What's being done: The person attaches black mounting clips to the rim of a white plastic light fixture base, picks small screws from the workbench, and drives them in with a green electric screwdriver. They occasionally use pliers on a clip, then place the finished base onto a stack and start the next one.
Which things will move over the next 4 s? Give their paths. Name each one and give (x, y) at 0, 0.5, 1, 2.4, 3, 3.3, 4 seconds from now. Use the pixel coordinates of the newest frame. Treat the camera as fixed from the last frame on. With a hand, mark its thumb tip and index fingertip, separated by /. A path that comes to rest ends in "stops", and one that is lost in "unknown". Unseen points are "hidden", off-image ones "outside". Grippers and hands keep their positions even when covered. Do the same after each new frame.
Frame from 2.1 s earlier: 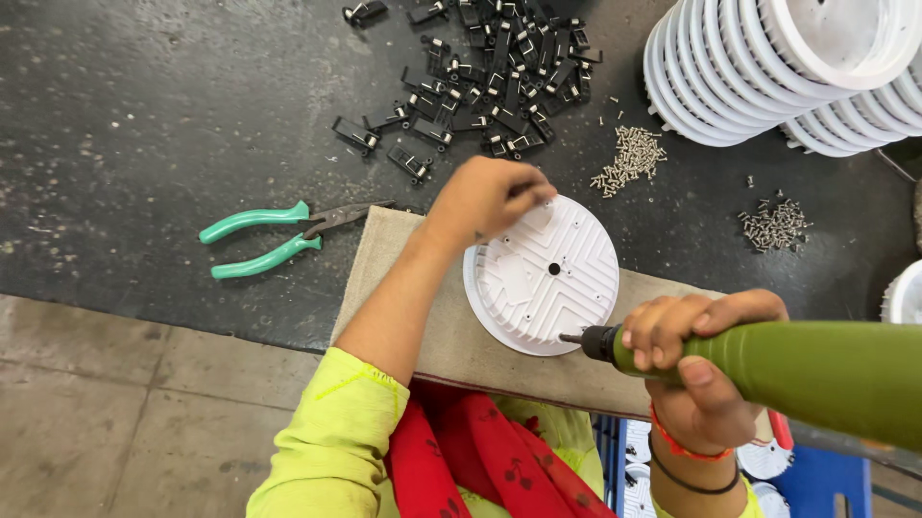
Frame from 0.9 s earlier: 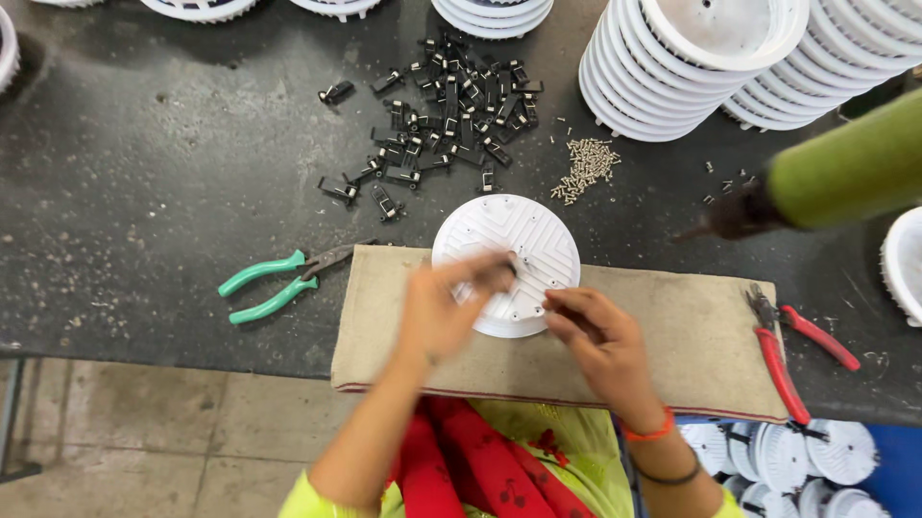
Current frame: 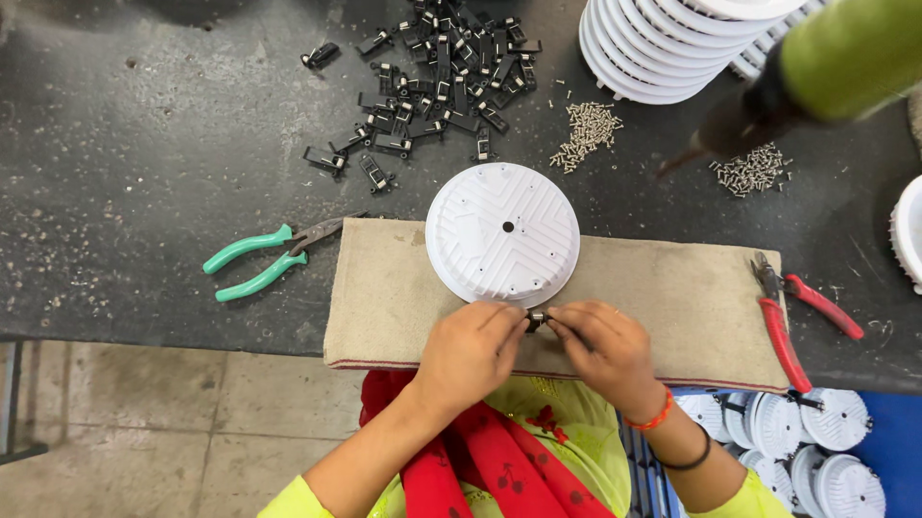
black mounting clip: (536, 319) (536, 325) (548, 333) (518, 290) (551, 311) (555, 308) (556, 298)
left hand: (520, 329)/(520, 316) (518, 325)/(515, 325) (527, 322)/(535, 335) (521, 283)/(530, 271) (546, 303)/(531, 299) (552, 309)/(537, 308) (554, 303)/(540, 302)
right hand: (561, 326)/(555, 312) (560, 325)/(551, 317) (564, 343)/(551, 349) (517, 324)/(512, 292) (636, 196)/(631, 183) (608, 146)/(606, 134) (604, 242)/(597, 235)

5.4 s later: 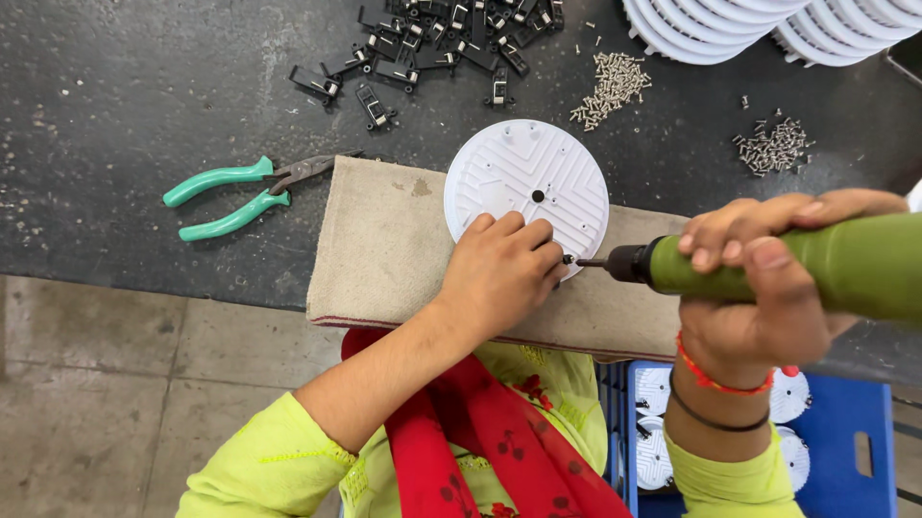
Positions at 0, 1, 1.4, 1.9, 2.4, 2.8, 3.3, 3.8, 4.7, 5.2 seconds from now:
green electric screwdriver: (778, 265) (757, 253) (775, 230) (889, 235) (893, 241) (899, 248) (910, 258) (875, 258) (790, 267) (765, 268)
small silver screw: hidden hidden hidden hidden hidden hidden (602, 110) (547, 265) stops
left hand: (560, 273)/(542, 268) (560, 271)/(548, 269) (558, 273)/(546, 270) (569, 99)/(576, 100) (583, 106)/(588, 110) (591, 108)/(591, 116) (587, 126)/(590, 119) (538, 278)/(548, 262) (545, 281)/(540, 242) (549, 279)/(543, 242)
right hand: (774, 245)/(814, 218) (729, 250)/(773, 224) (723, 230)/(763, 193) (881, 239)/(905, 210) (844, 231)/(872, 211) (834, 235)/(863, 219) (829, 244)/(862, 224) (768, 251)/(808, 219) (721, 255)/(758, 225) (744, 257)/(782, 224)

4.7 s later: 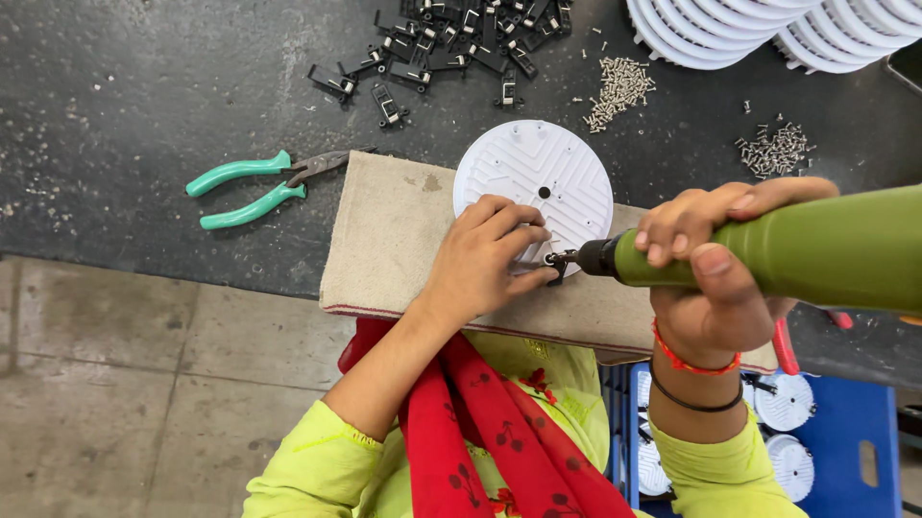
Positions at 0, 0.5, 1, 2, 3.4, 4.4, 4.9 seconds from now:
green electric screwdriver: (771, 250) (759, 253) (749, 260) (830, 201) (833, 246) (834, 202) (874, 35)
round white fixture base: (533, 199) (533, 199) (533, 199) (537, 240) (567, 207) stops
black mounting clip: (558, 265) (557, 265) (558, 265) hidden (521, 112) stops
black mounting clip: (389, 107) (389, 107) (389, 107) (389, 107) (389, 107) (389, 95) (418, 164)
left hand: (545, 275)/(541, 236) (549, 273)/(544, 237) (549, 273)/(546, 236) (587, 313)/(571, 271) (381, 72)/(374, 47) (405, 131)/(411, 105) (433, 175)/(436, 147)
right hand: (711, 244)/(746, 216) (732, 246)/(769, 215) (690, 242)/(737, 215) (819, 201)/(850, 176) (708, 257)/(749, 225) (708, 241)/(733, 206) (540, 287)/(550, 259)

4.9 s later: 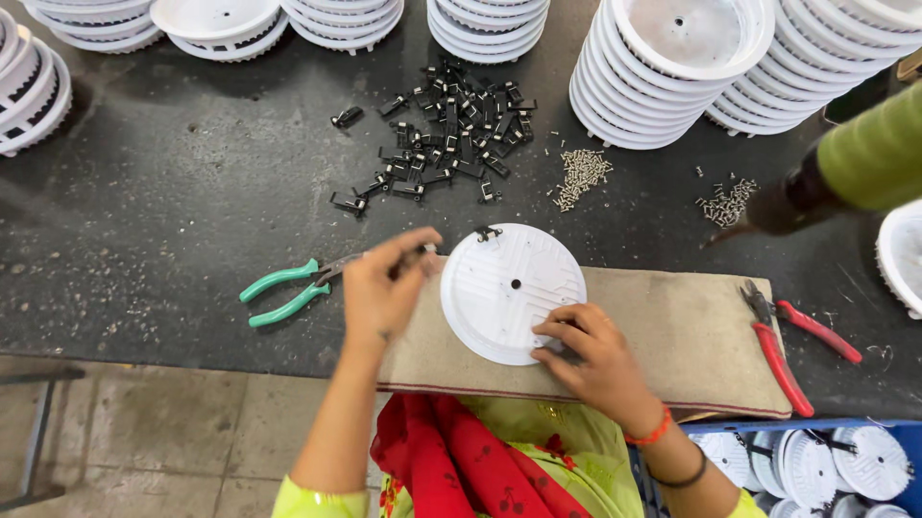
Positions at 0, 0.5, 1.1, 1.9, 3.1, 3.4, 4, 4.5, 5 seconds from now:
black mounting clip: (419, 255) (537, 346) (539, 358) (543, 356) (538, 340) (548, 360) (531, 334) (521, 340) (528, 349)
left hand: (431, 263)/(431, 240) (532, 358)/(532, 337) (526, 363)/(529, 349) (522, 368)/(527, 354) (521, 336)/(525, 344) (523, 353)/(534, 364) (510, 317)/(502, 304) (532, 305)/(536, 297) (515, 315)/(514, 304)
right hand: (537, 351)/(541, 324) (557, 353)/(551, 340) (562, 359)/(555, 346) (570, 360)/(561, 351) (557, 356)/(548, 339) (563, 371)/(547, 376) (511, 344)/(537, 353) (514, 354)/(532, 347) (521, 351)/(518, 329)

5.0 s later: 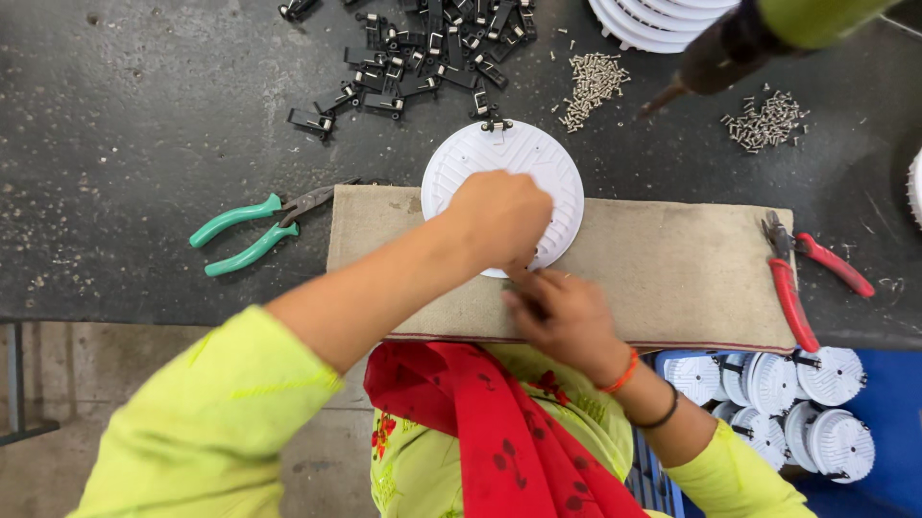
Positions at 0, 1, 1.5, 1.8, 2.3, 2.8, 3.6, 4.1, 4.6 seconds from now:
green electric screwdriver: (771, 26) (771, 26) (771, 26) (771, 26) (771, 26) (825, 111) (763, 235) (763, 234) (764, 243)
black mounting clip: (527, 288) (548, 260) (553, 256) (553, 256) (554, 253) (554, 254) (560, 251) (564, 248) (556, 255)
small silver screw: hidden hidden (573, 134) (580, 147) (552, 247) stops
left hand: (512, 252)/(511, 239) (549, 262)/(530, 261) (550, 260)/(532, 260) (551, 260)/(535, 259) (551, 257)/(540, 257) (550, 259)/(540, 261) (550, 255)/(544, 258) stops
right hand: (519, 291)/(516, 268) (596, 131)/(589, 118) (587, 134)/(581, 125) (593, 152)/(592, 149) (574, 251)/(569, 241) (838, 160)/(865, 134) (756, 212)/(780, 188) (746, 215)/(782, 184) (706, 230)/(733, 184)

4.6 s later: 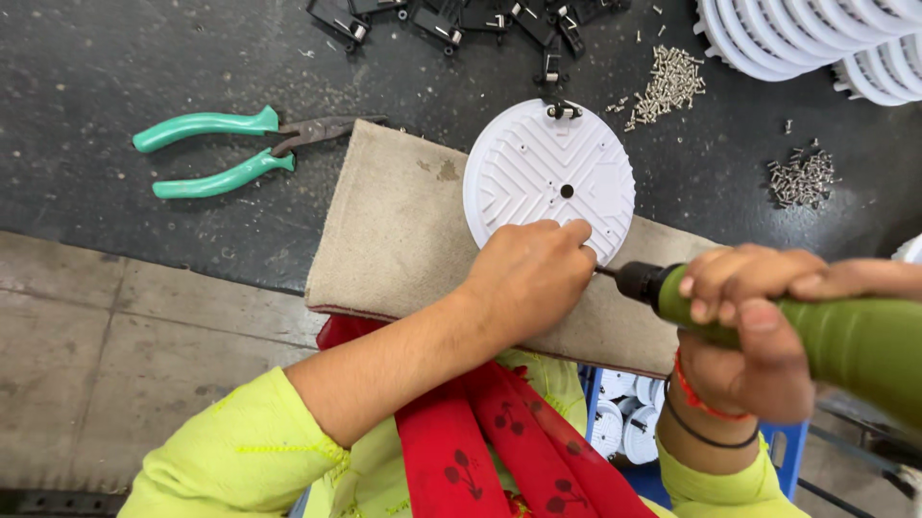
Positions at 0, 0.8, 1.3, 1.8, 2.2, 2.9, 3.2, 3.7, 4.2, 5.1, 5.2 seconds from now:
green electric screwdriver: (792, 328) (871, 291) (867, 299) (887, 299) (848, 286) (843, 315) (819, 319) (784, 309) (772, 295) (777, 305) (781, 311)
small silver screw: hidden hidden hidden (631, 109) (560, 276) stops
left hand: (574, 270)/(564, 277) (628, 100)/(627, 106) (629, 103)/(633, 108) (609, 104)/(619, 100) (537, 270)/(567, 259) (574, 298)/(591, 285) (552, 290)/(567, 279) (551, 290)/(561, 229) (555, 282)/(559, 239) (560, 286)/(560, 240) (563, 284)/(563, 236)
right hand: (766, 315)/(812, 278) outside (892, 312)/(917, 300) (887, 305)/(919, 293) (837, 293)/(874, 275) (796, 315)/(830, 296) (789, 331)/(825, 303) (782, 318)/(816, 294) (769, 303)/(801, 283) (782, 349)/(784, 275) (726, 308)/(784, 281)

